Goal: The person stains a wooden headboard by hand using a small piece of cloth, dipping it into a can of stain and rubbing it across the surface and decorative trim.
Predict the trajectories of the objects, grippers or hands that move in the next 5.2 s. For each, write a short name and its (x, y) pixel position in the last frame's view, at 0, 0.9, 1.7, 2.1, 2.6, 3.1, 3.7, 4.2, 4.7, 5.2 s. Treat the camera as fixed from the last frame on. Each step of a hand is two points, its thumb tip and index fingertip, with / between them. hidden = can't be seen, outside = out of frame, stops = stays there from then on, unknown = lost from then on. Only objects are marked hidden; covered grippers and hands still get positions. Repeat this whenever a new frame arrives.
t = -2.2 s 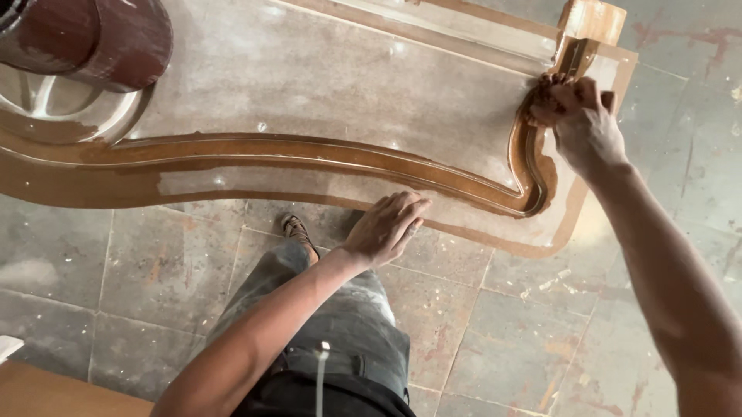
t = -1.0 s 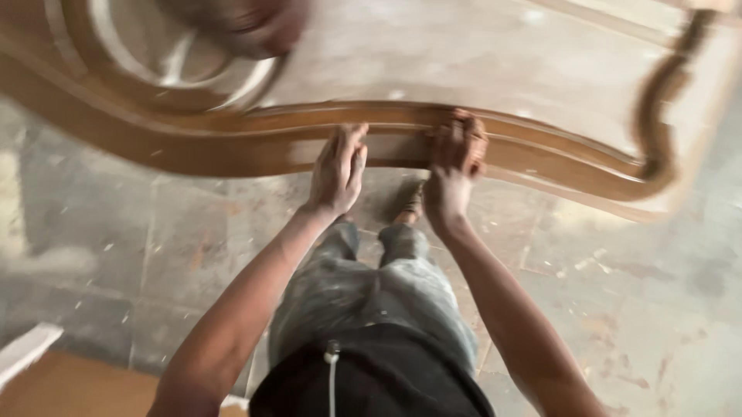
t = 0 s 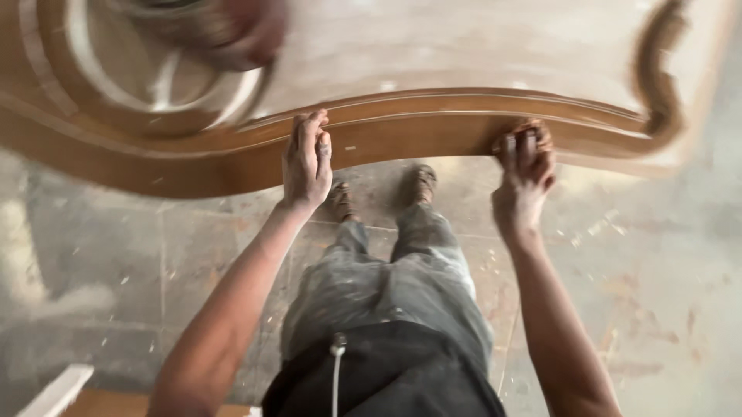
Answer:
stain-soaked brown cloth: (522, 139) outside (679, 127) (726, 34) (632, 48) (540, 95) (264, 114) (323, 87) (220, 147) (242, 112)
open maroon stain can: (209, 25) (209, 25) (209, 25) (209, 25) (209, 25) (209, 25) outside outside outside outside
left hand: (321, 133)/(319, 112) (614, 115)/(625, 98) (617, 119)/(632, 99) (589, 97)/(596, 77) (532, 103)/(533, 86) (338, 109)/(338, 95) (104, 35)/(105, 17) (141, 31)/(142, 13) (130, 8)/outside (63, 18)/outside
right hand: (520, 183)/(503, 137) (722, 0)/outside (696, 154)/(669, 123) outside (649, 75)/(626, 37) (528, 129)/(518, 82) (285, 163)/(249, 127) (348, 78)/(333, 31) (234, 170)/(203, 146) (256, 123)/(236, 114)

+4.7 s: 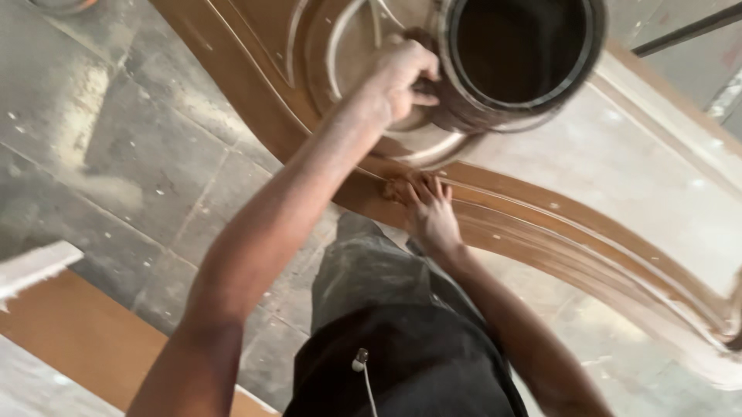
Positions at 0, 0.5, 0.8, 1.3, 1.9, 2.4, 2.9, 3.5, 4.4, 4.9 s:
stain-soaked brown cloth: (406, 189) (436, 168) (431, 161) (438, 158) (508, 34) (365, 32) (377, 6) (503, 105) (469, 144) (495, 14)
open maroon stain can: (510, 56) (470, 69) (419, 48) (393, 35) (401, 27) (396, 31) (356, 5) (358, 10) (346, 3) (346, 3)
left hand: (439, 71)/(440, 49) (381, 49)/(389, 31) (329, 28)/(342, 7) (301, 25)/outside (313, 43)/(323, 8) (323, 77)/(327, 40) (280, 33)/outside (283, 36)/(291, 28) (422, 103)/(422, 96) (399, 118)/(425, 99)
right hand: (404, 212)/(394, 181) (444, 184)/(429, 166) (431, 168)/(416, 155) (433, 161)/(415, 165) (536, 21)/outside (355, 53)/(359, 45) outside (487, 107)/(488, 76) (469, 157)/(452, 140) (487, 36)/(480, 28)

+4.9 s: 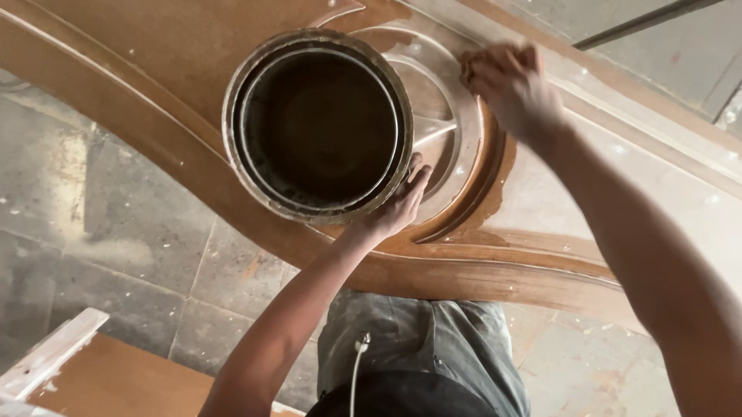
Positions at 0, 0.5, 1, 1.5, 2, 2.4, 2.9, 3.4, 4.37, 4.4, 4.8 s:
stain-soaked brown cloth: (480, 70) (490, 190) (491, 161) (444, 241) (529, 187) (703, 180) (567, 108) outside outside outside (569, 100)
left hand: (394, 183)/(418, 163) (402, 181)/(406, 161) (415, 192)/(422, 172) (414, 204)/(430, 188) (445, 181)/(460, 164) (487, 125)/(482, 102) (496, 126)/(490, 101) (493, 129)/(488, 104) (469, 124)/(452, 94) stops
right hand: (475, 92)/(466, 86) (495, 190)/(472, 181) (487, 192)/(480, 149) (449, 276)/(431, 240) (543, 209)/(561, 168) (718, 180)/(700, 173) (557, 128)/(542, 104) outside outside outside (542, 118)/(540, 95)

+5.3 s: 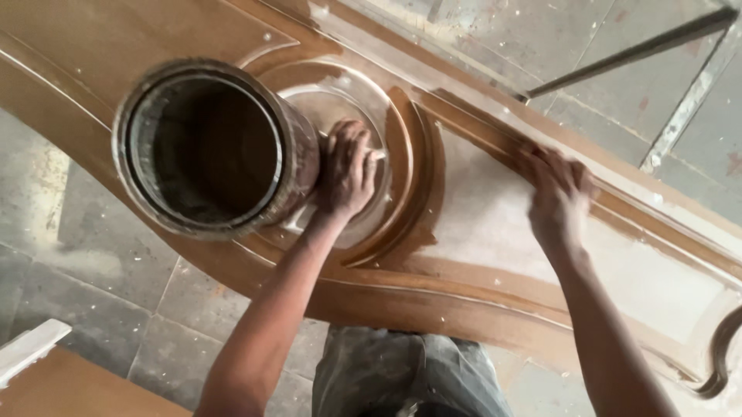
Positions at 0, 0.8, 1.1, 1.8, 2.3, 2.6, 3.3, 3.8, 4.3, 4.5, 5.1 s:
stain-soaked brown cloth: (543, 162) (352, 52) (373, 41) (380, 58) (338, 6) (530, 119) outside (582, 239) (201, 138) (235, 128) (212, 156)
open maroon stain can: (216, 151) (216, 151) (216, 151) (216, 151) (216, 151) (216, 151) (216, 151) (216, 151) (216, 151) (216, 151) (226, 132)
left hand: (373, 150)/(367, 128) (352, 149)/(354, 128) (362, 141)/(356, 124) (358, 149)/(362, 136) (368, 153)/(370, 135) (363, 143)/(368, 135) (359, 146)/(363, 133) (346, 142)/(347, 128) (354, 198)/(348, 176) (317, 214)/(315, 199) (154, 178)/(170, 166)
right hand: (549, 182)/(528, 151) (349, 64)/(323, 51) (362, 57)/(350, 42) (378, 77)/(363, 46) (353, 44)/outside (542, 163)/(531, 105) outside (619, 243)/(626, 210) (229, 163)/(205, 154) (235, 137)/(232, 133) (209, 159)/(213, 122)

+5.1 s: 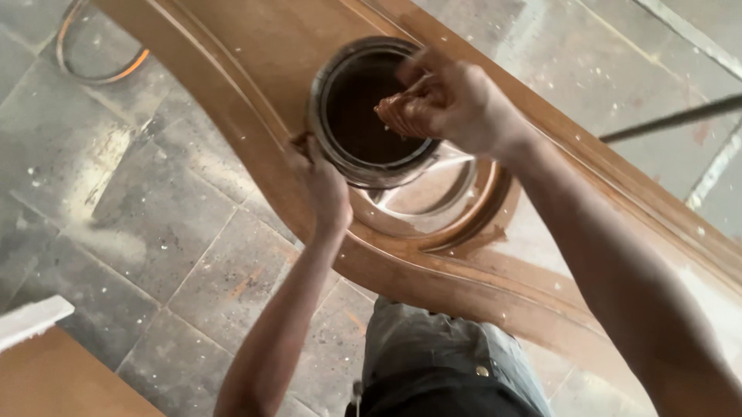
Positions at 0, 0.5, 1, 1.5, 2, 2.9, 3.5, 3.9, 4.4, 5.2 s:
stain-soaked brown cloth: (406, 112) (528, 201) (511, 252) (727, 381) (522, 228) (562, 228) (738, 318) (570, 205) (485, 249) outside
open maroon stain can: (376, 114) (350, 92) (346, 106) stops
left hand: (316, 138)/(323, 133) (291, 80)/(305, 77) (462, 178)/(460, 176) (515, 172)/(515, 155) (508, 163)/(507, 147) (509, 160)/(502, 141) (509, 161)/(504, 142) (513, 158)/(504, 139) (493, 151)/(482, 129) (512, 157)/(500, 141)
right hand: (410, 111)/(412, 88) (520, 214)/(525, 173) (503, 283)/(499, 246) (711, 394)/(739, 369) (492, 240)/(505, 205) (548, 244)/(562, 203) (713, 336)/(725, 290) (547, 220)/(570, 189) (465, 269)/(465, 232) outside

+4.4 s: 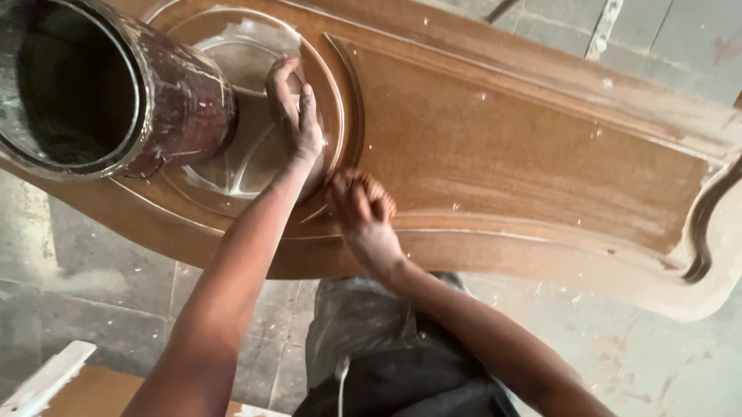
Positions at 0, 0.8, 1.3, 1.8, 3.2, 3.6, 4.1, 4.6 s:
stain-soaked brown cloth: (364, 195) (694, 182) (689, 265) (406, 212) (427, 225) (366, 166) (503, 180) (564, 196)
open maroon stain can: (104, 93) (104, 93) (104, 93) (104, 93) (186, 111) (399, 156) (518, 167) (551, 143)
left hand: (306, 89)/(295, 60) (337, 86)/(323, 68) (325, 88)/(311, 69) (321, 129)/(314, 108) (137, 201)/(134, 186) (320, 248)/(332, 209) (465, 214)/(473, 200) (493, 201)/(493, 190)
right hand: (352, 222)/(333, 186) (683, 214)/(692, 165) (672, 289)/(675, 250) (397, 237)/(391, 202) (436, 262)/(460, 196) (407, 209)/(386, 165) (517, 187)/(503, 160) (577, 220)/(568, 171)

